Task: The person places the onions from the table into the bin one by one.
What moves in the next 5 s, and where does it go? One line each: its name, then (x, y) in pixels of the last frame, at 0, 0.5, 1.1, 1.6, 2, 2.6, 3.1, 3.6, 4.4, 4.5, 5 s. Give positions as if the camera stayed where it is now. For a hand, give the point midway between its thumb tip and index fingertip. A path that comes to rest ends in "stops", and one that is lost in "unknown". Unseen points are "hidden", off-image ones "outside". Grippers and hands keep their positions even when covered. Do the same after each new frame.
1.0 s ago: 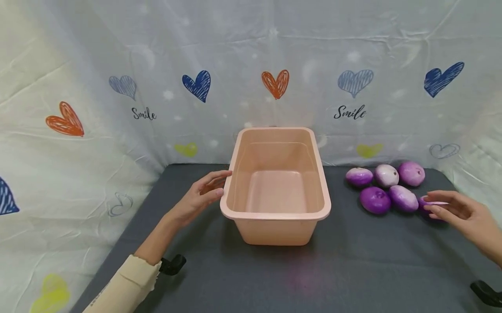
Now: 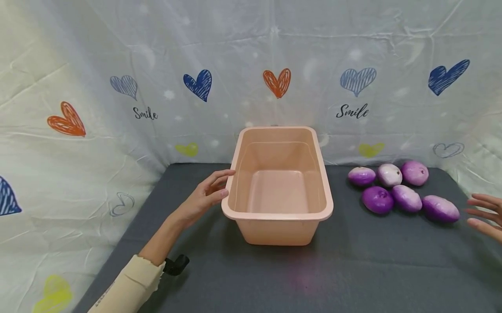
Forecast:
purple onion: (441, 209) (441, 209) (441, 209) (442, 209) (453, 204) (439, 190) (399, 179) (380, 169) (341, 151) (334, 151) (307, 159)
right hand: (447, 202) (439, 200) (415, 198) (415, 203) (428, 197) (416, 184) (381, 177) (362, 165) (325, 150) (318, 150) (294, 154)

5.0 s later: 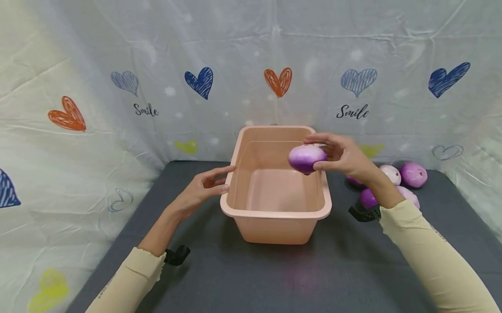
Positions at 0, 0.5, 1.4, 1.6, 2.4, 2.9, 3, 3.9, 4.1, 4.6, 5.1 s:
purple onion: (307, 158) (272, 216) stops
purple onion: (409, 197) (409, 197) (409, 197) (409, 197) (409, 197) (409, 197) (409, 197) (407, 201) (410, 200) (416, 192) (402, 179)
right hand: (293, 153) (316, 157) (375, 179) (387, 180) (413, 194) (396, 194) (394, 195) (384, 196) (386, 195) (395, 188) (383, 176)

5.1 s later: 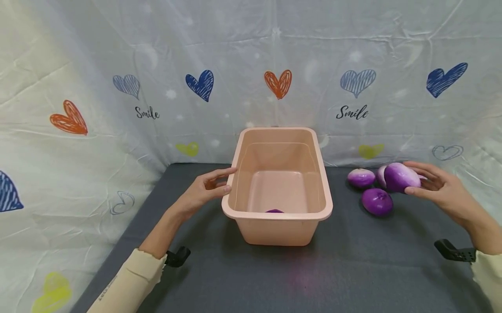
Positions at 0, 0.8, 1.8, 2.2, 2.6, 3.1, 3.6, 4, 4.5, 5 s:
purple onion: (402, 178) (365, 161) (315, 153) (294, 210) stops
right hand: (383, 176) (348, 158) (301, 151) (298, 154) (316, 159) (344, 170) (367, 178) (381, 184) (382, 194) (367, 195)

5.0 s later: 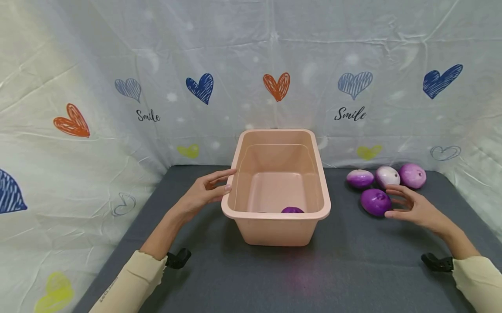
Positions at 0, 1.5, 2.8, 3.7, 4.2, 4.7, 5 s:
dark purple onion: (376, 203) (383, 193) (362, 167) (321, 158) (299, 178) (285, 174) (285, 174)
right hand: (367, 198) (368, 190) (350, 164) (312, 157) (298, 159) (322, 164) (340, 170)

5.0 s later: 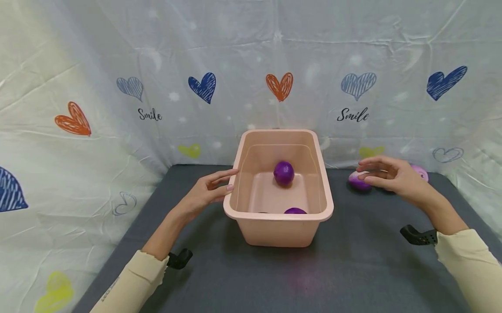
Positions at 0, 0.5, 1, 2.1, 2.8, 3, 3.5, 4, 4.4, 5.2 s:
light purple onion: (420, 174) (420, 174) (420, 174) (420, 174) (420, 174) (420, 174) (420, 174) (420, 174) (416, 177) (407, 175)
right hand: (343, 171) (367, 179) (380, 184) (399, 197) (407, 188) (406, 184) (401, 176) (396, 174) (394, 172) (400, 173)

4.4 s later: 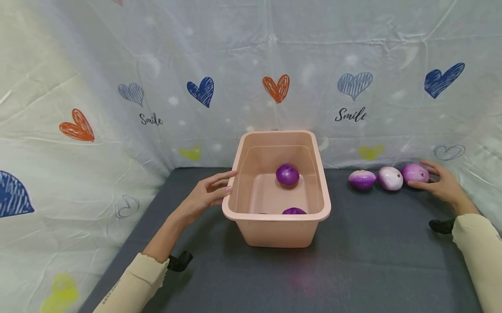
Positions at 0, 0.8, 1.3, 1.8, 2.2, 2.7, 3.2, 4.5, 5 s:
light purple onion: (415, 176) (407, 174) (407, 174) (408, 175) (417, 177) (414, 177) (394, 179) (328, 156) (306, 162)
right hand: (394, 171) (401, 172) (397, 170) (386, 172) (395, 173) (394, 173) (376, 175) (311, 153) (291, 157)

